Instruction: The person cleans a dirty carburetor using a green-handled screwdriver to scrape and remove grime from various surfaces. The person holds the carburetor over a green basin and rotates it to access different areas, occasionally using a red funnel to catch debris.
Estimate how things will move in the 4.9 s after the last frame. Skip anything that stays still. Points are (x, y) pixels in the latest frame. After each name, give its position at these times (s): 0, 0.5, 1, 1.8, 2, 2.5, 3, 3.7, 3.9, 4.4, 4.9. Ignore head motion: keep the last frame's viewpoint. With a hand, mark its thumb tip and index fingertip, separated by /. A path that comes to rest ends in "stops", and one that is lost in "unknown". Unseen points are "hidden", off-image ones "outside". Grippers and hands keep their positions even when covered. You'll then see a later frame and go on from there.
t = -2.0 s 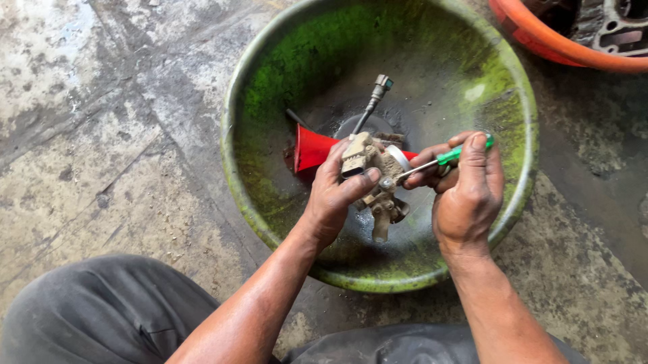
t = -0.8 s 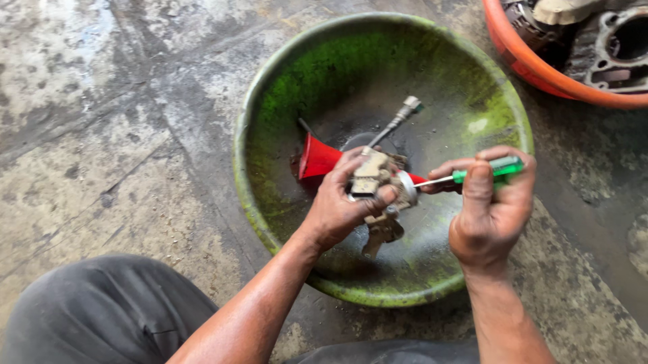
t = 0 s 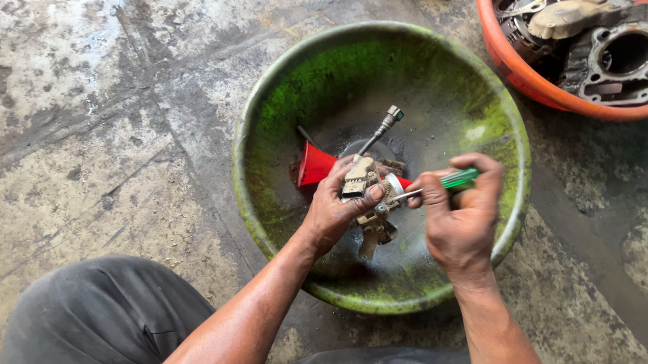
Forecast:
dirty metal carburetor: (373, 200) (371, 204) (367, 201) (361, 194) (365, 196) (370, 199) (370, 199) (367, 197) (368, 197) (369, 189) (373, 192)
green-handled screwdriver: (433, 186) (429, 184) (450, 185) (448, 184) (444, 183) (439, 185) (438, 190) (449, 187) (430, 191) (445, 189) (467, 195)
left hand: (384, 191)/(382, 176) (368, 190)/(377, 172) (361, 189)/(373, 173) (352, 186)/(361, 166) (365, 195)/(372, 172) (378, 207)/(379, 175) (382, 209)/(379, 176) (377, 201)/(377, 173) (378, 204)/(378, 174) (377, 195)/(374, 164) (376, 214)/(379, 165)
right hand: (424, 179)/(449, 163) (419, 180)/(451, 166) (451, 173)/(477, 162) (440, 170)/(470, 163) (440, 175)/(475, 168) (431, 178)/(458, 161) (426, 179)/(454, 166) (437, 174)/(467, 162) (415, 186)/(440, 168) (437, 182)/(466, 171) (447, 187)/(480, 190)

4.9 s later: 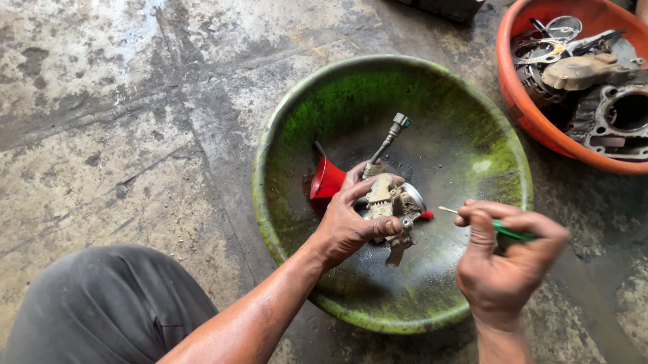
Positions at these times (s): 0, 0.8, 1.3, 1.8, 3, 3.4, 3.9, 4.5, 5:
dirty metal carburetor: (393, 210) (393, 211) (391, 210) (391, 229) (390, 249) stops
green-handled screwdriver: (486, 223) (464, 235) (471, 227) (456, 224) (456, 222) (455, 228) (475, 219) (459, 220) (444, 232)
left hand: (398, 232)/(399, 184) (399, 227)/(398, 182) (395, 217)/(396, 183) (374, 201)/(408, 194) (388, 218)/(415, 206) (390, 226)/(416, 221) (397, 228)/(415, 222) (393, 228)/(417, 223) (392, 216)/(420, 211)
right hand: (467, 214)/(499, 220) (453, 233)/(488, 236) (459, 222)/(489, 224) (443, 225)/(477, 219) (453, 217)/(473, 208) (443, 229)/(469, 215) (483, 211)/(496, 209) (449, 213)/(476, 203) (429, 225)/(458, 216)

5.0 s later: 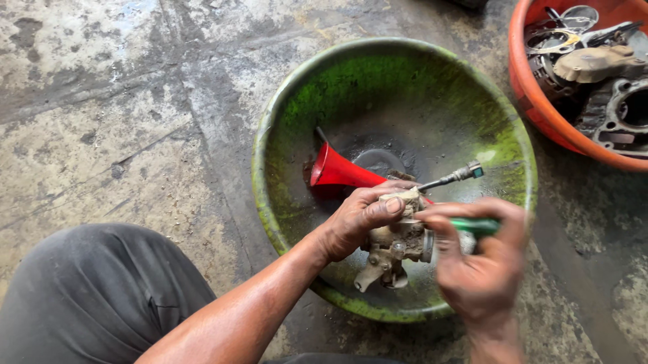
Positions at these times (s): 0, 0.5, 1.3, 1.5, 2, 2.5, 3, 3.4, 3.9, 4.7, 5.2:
green-handled screwdriver: (450, 222) (443, 220) (475, 210) (465, 217) (467, 211) (461, 212) (469, 215) (472, 208) (475, 204) (480, 202) (470, 201)
left hand: (397, 205)/(424, 201) (396, 198)/(425, 202) (392, 203)/(425, 199) (388, 205)/(424, 200) (388, 205)/(423, 204) (386, 203)/(421, 203) (397, 219)/(423, 203) (391, 204)/(422, 200) (390, 190)/(423, 208) (386, 189)/(418, 207) (383, 186)/(416, 203)
right hand: (435, 215)/(465, 206) (425, 218)/(457, 206) (469, 202)/(496, 194) (452, 209)/(479, 200) (456, 206)/(487, 196) (449, 202)/(477, 195) (465, 205)/(490, 193) (465, 195)/(490, 188) (473, 191)/(493, 186) (489, 188)/(502, 190) (481, 187)/(490, 186)

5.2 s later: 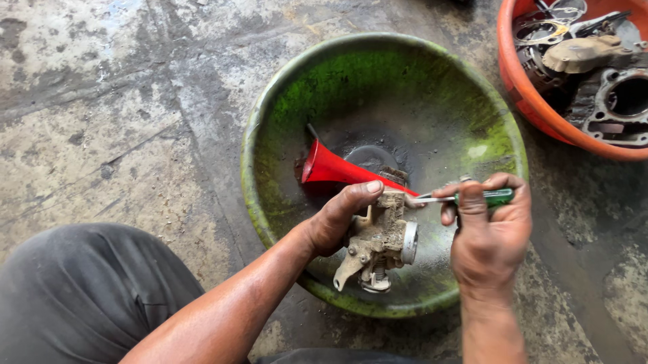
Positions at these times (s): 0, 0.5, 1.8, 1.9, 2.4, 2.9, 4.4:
dirty metal carburetor: (382, 237) (381, 236) (385, 240) (382, 236) (384, 237) (383, 232) (380, 215)
left hand: (376, 184)/(411, 201) (376, 185)/(413, 203) (382, 186)/(418, 202) (379, 183)/(418, 203) (372, 178)/(418, 182) (370, 179)/(409, 165) (370, 168)/(396, 179)
right hand: (473, 185)/(483, 183) (477, 186)/(491, 183) (478, 201)/(483, 193) (468, 191)/(482, 186) (457, 195)/(474, 188) (458, 188)/(479, 187) (465, 196)/(491, 194)

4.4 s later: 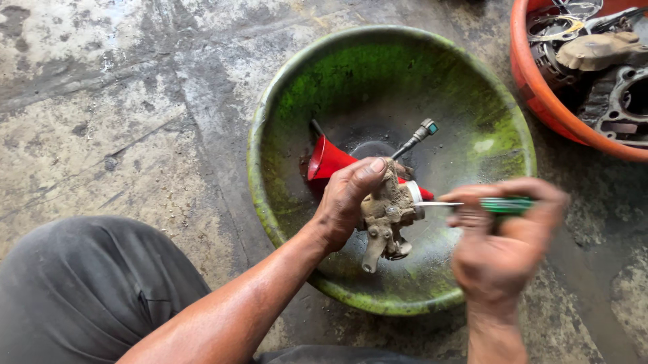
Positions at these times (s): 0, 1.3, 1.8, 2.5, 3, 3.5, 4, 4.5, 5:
dirty metal carburetor: (387, 210) (388, 212) (387, 211) (388, 213) (396, 216) (391, 215) (391, 214) (392, 208) (399, 200)
green-handled screwdriver: (474, 204) (470, 206) (464, 210) (454, 206) (473, 204) (461, 209) (435, 208) (459, 199) (458, 194)
left hand: (377, 163)/(403, 174) (380, 165)/(405, 175) (379, 165)/(404, 175) (397, 184)/(404, 177) (400, 175)/(413, 178) (395, 180)/(407, 180) (394, 177)/(408, 176) (394, 172)/(402, 174) (408, 196)/(388, 162)
right hand: (474, 192)/(501, 190) (466, 194)/(493, 192) (452, 198)/(484, 197) (441, 196)/(470, 187) (457, 200)/(492, 196) (450, 205)/(477, 193) (427, 202)/(452, 191) (446, 190)/(480, 184) (442, 182)/(474, 180)

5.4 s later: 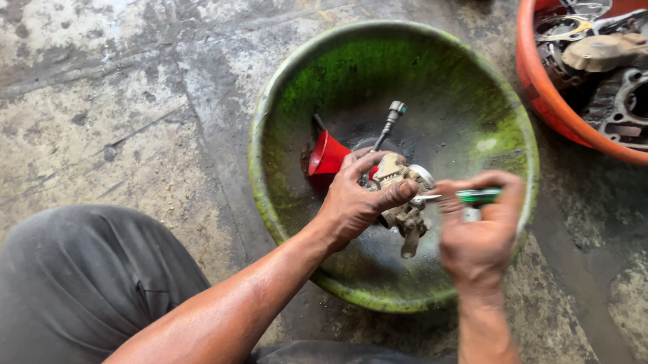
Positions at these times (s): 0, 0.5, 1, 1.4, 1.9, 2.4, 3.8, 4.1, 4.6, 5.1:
dirty metal carburetor: (401, 197) (461, 197) (446, 193) (403, 180) (388, 161) (369, 145) (370, 145) (372, 145) (375, 148) (383, 151)
green-handled screwdriver: (456, 196) (523, 208) (484, 195) (453, 185) (467, 193) (466, 219) (431, 195) (424, 194) (416, 204) (430, 196)
left hand: (410, 193)/(394, 162) (430, 199)/(421, 136) (415, 180)/(412, 152) (383, 160)/(394, 168) (352, 143)/(389, 138) (309, 119)/(370, 129) (326, 118)/(372, 124) (340, 126)/(371, 126) (338, 124)/(379, 132) (334, 122)/(387, 138)
right hand: (441, 186)/(471, 182) (515, 191)/(514, 184) (459, 191)/(443, 176) (465, 183)/(466, 183) (458, 192)/(458, 182) (448, 197)/(449, 183) (428, 190)/(427, 184) (417, 193)/(421, 185) (407, 207)/(414, 196) (419, 198)/(427, 184)

